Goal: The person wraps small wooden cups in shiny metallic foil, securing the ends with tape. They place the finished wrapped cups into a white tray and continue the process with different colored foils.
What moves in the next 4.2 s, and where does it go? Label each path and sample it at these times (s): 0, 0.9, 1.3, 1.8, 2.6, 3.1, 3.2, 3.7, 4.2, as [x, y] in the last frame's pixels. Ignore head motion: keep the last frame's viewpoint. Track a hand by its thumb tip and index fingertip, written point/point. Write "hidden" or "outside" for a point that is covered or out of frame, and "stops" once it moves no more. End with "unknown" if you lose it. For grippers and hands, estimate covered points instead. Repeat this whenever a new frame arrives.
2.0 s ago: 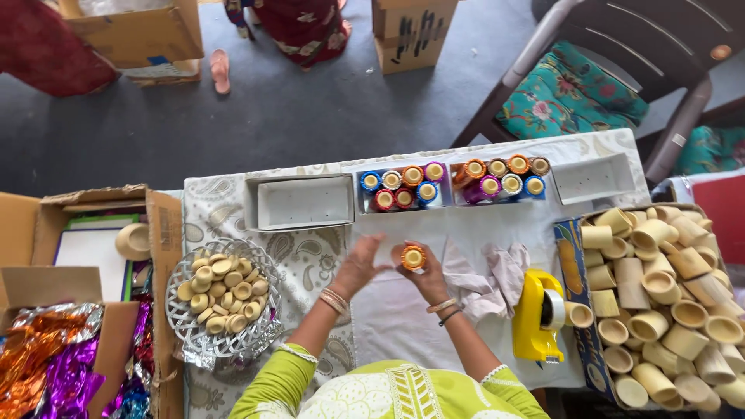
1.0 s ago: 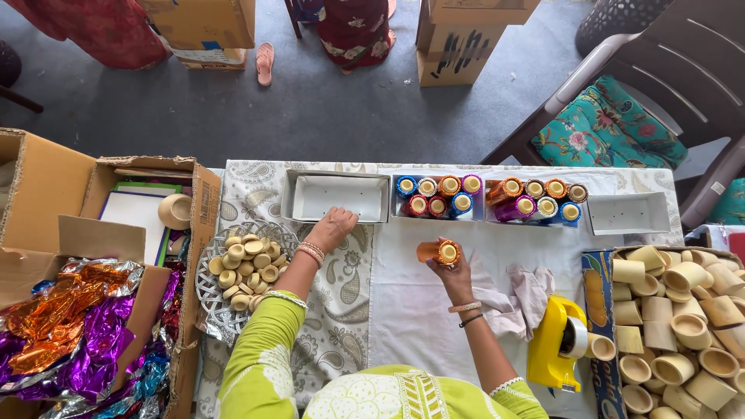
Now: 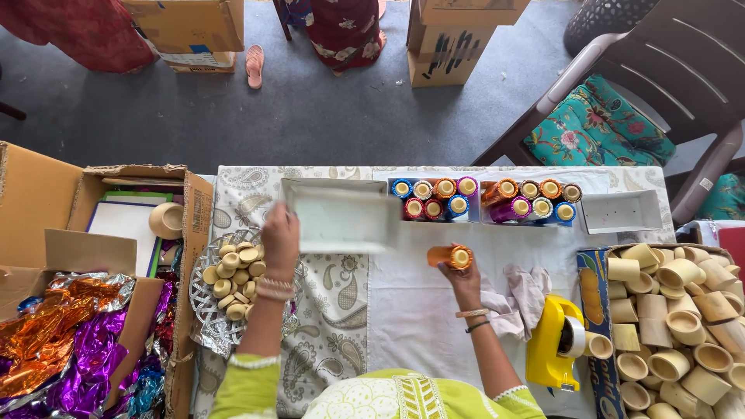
orange foil-wrapped wooden cup: [453, 257] [443, 273] [436, 260] [376, 191] [367, 190] stops
white cardboard tray: [342, 221] [395, 270] [395, 270] [391, 271] [330, 261] [220, 177] [227, 173] [234, 190] [227, 199]
left hand: [294, 215]/[291, 212] [282, 205]/[273, 193] [283, 204]/[277, 193] [358, 263]/[350, 250] [282, 270]/[272, 241] [212, 214]/[182, 199] [218, 211]/[199, 199] [239, 214]/[228, 228] [253, 211]/[250, 226]
right hand: [438, 265]/[451, 244] [429, 279]/[443, 259] [418, 265]/[433, 246] [364, 201]/[378, 178] [359, 202]/[370, 164] [413, 210]/[413, 203] [417, 224]/[416, 218] [432, 249]/[431, 242] [434, 258]/[432, 253]

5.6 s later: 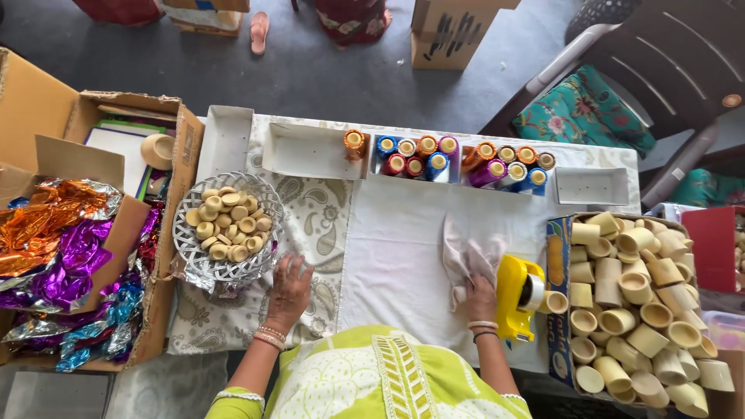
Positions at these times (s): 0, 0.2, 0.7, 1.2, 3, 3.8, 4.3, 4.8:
pale pink wiping cloth: [471, 258] [469, 262] [463, 265] [465, 264] [442, 267] [377, 228] [399, 236] [401, 220]
slim plain wooden cup: hidden hidden hidden hidden hidden [388, 260] [388, 259] [372, 227]
left hand: [307, 279]/[310, 268] [305, 288]/[309, 279] [168, 260]/[165, 254] [31, 257]/[28, 252] unknown
right hand: [464, 281]/[470, 269] [479, 271]/[482, 279] [453, 283]/[462, 274] [453, 284]/[466, 272] [443, 270]/[441, 267] [416, 214]/[409, 213] [411, 223]/[398, 220] [384, 256]/[381, 240]

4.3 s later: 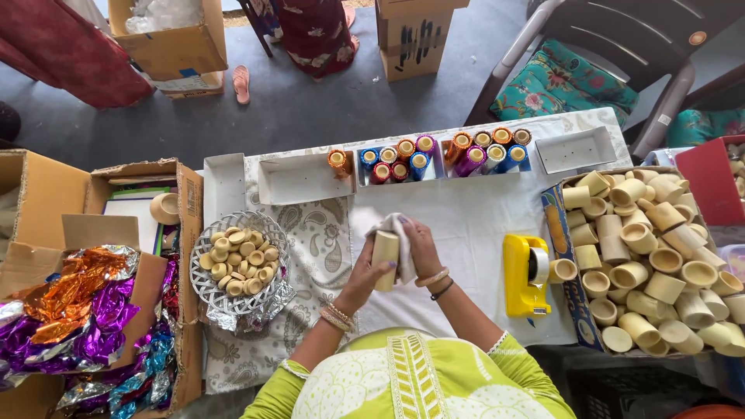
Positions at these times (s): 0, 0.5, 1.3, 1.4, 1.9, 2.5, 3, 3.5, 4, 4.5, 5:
pale pink wiping cloth: [396, 239] [396, 222] [409, 239] [420, 237] [423, 272] [472, 264] [484, 237] [468, 248] stops
slim plain wooden cup: [384, 260] [369, 235] [396, 258] [406, 241] [391, 228] [378, 220] [362, 224] stops
purple and silver foil sheet: hidden hidden hidden hidden hidden hidden hidden hidden hidden [136, 312] [145, 289]
pile of orange and purple foil sheets: [66, 305] [66, 305] [66, 305] [66, 305] [66, 305] [66, 305] [66, 305] [66, 305] [66, 305] [82, 318] [91, 312]
left hand: [391, 262]/[382, 229] [355, 223]/[351, 227] [400, 261]/[400, 254] [409, 261]/[408, 244] [403, 244]/[391, 222] [390, 241]/[375, 213] [311, 294]/[311, 287] [152, 324]/[151, 318] [100, 327]/[98, 319] [83, 312]/[104, 289] [153, 312]/[111, 286]
right hand: [406, 225]/[393, 224] [388, 262]/[381, 247] [415, 238]/[410, 238] [425, 231]/[416, 229] [442, 257]/[444, 252] [481, 274]/[491, 246] [493, 248]/[488, 237] [448, 267]/[446, 251] [354, 273]/[347, 267] [157, 331]/[141, 311] [156, 268]/[162, 270]

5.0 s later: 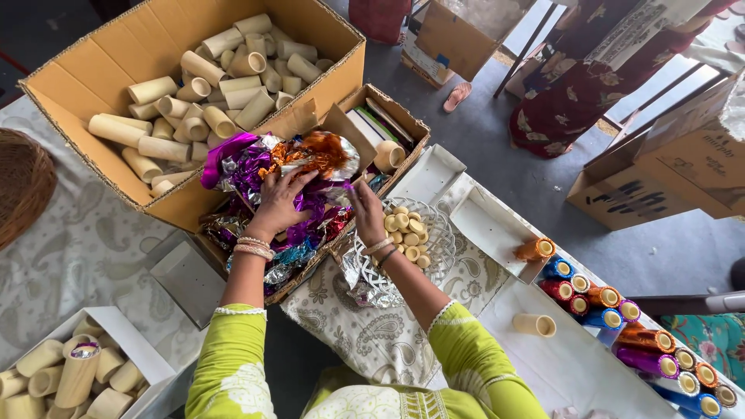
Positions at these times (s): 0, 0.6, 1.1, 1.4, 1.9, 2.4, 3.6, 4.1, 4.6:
purple and silver foil sheet: [329, 196] [355, 191] [407, 236] [381, 246] [358, 238] [357, 251] [437, 355] [442, 360] [448, 369]
pile of orange and purple foil sheets: [279, 171] [275, 171] [276, 169] [278, 168] [263, 171] [260, 174] [269, 173] stops
left hand: [315, 214]/[315, 172] [317, 204]/[307, 185] [304, 185]/[313, 188] [312, 189]/[315, 191] [321, 190]/[322, 183] [314, 195]/[318, 163] [325, 189]/[329, 182] [326, 188]/[333, 177] [325, 174]/[329, 168]
right hand: [352, 190]/[351, 194] [392, 195]/[391, 196] [426, 186]/[418, 186] [384, 198]/[383, 187] [330, 196]/[327, 172] [334, 211]/[326, 192] [452, 307]/[449, 297] [459, 315]/[456, 306] [472, 333]/[469, 323]

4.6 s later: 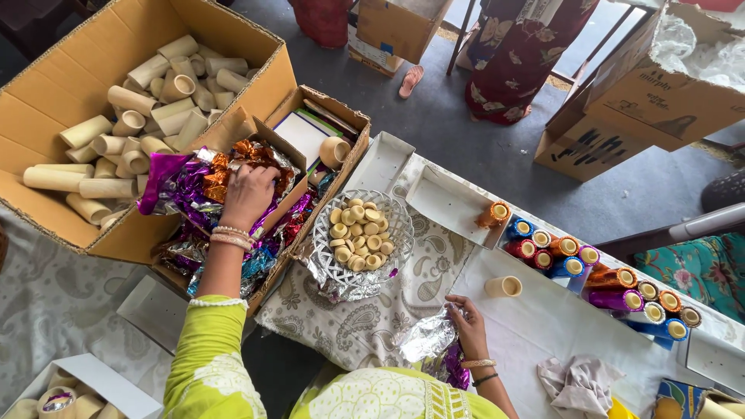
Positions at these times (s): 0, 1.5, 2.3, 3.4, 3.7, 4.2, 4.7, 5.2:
purple and silver foil sheet: [433, 346] [452, 359] [444, 351] [441, 337] [471, 332] [488, 319] [475, 302] [471, 293]
wide plain wooden cup: hidden hidden [326, 157] [265, 178] stops
left hand: [273, 181]/[276, 174] [326, 182]/[323, 184] [324, 177]/[305, 156] [352, 240]/[353, 228] [453, 326]/[456, 302] [472, 307]/[475, 302] [459, 332]/[458, 324] [454, 325]/[448, 310]
right hand: [450, 307]/[447, 298] [472, 324]/[468, 317] [464, 316]/[459, 309] [470, 311]/[468, 300] [501, 308]/[503, 296] [544, 333]/[552, 324] [512, 334]/[519, 324] [511, 336]/[525, 327]

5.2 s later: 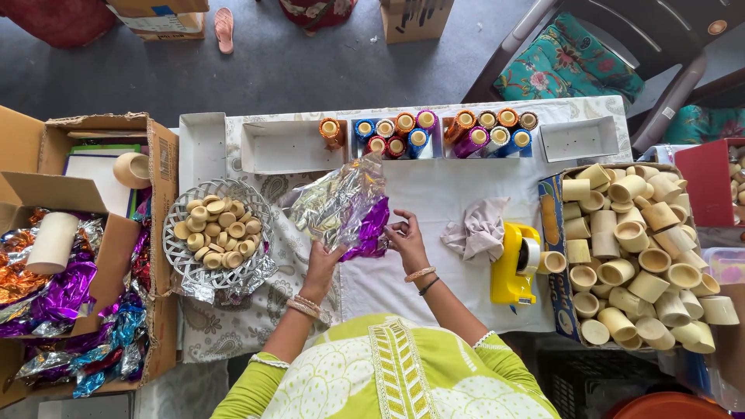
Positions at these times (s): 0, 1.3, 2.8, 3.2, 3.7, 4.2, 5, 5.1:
purple and silver foil sheet: [343, 212] [358, 227] [362, 257] [349, 255] [352, 248] [355, 246] [352, 242] [351, 241]
left hand: [344, 248]/[334, 238] [320, 254]/[320, 250] [356, 262]/[350, 258] [369, 267]/[360, 224] [369, 265]/[359, 217] [360, 232]/[366, 218] [355, 235]/[354, 220] [361, 241]/[361, 217]
right hand: [391, 227]/[401, 211] [406, 227]/[407, 227] [395, 240]/[397, 232] [398, 233]/[398, 229] [378, 230]/[384, 231] [377, 231]/[379, 227] [390, 236]/[390, 227] [382, 258]/[377, 246]

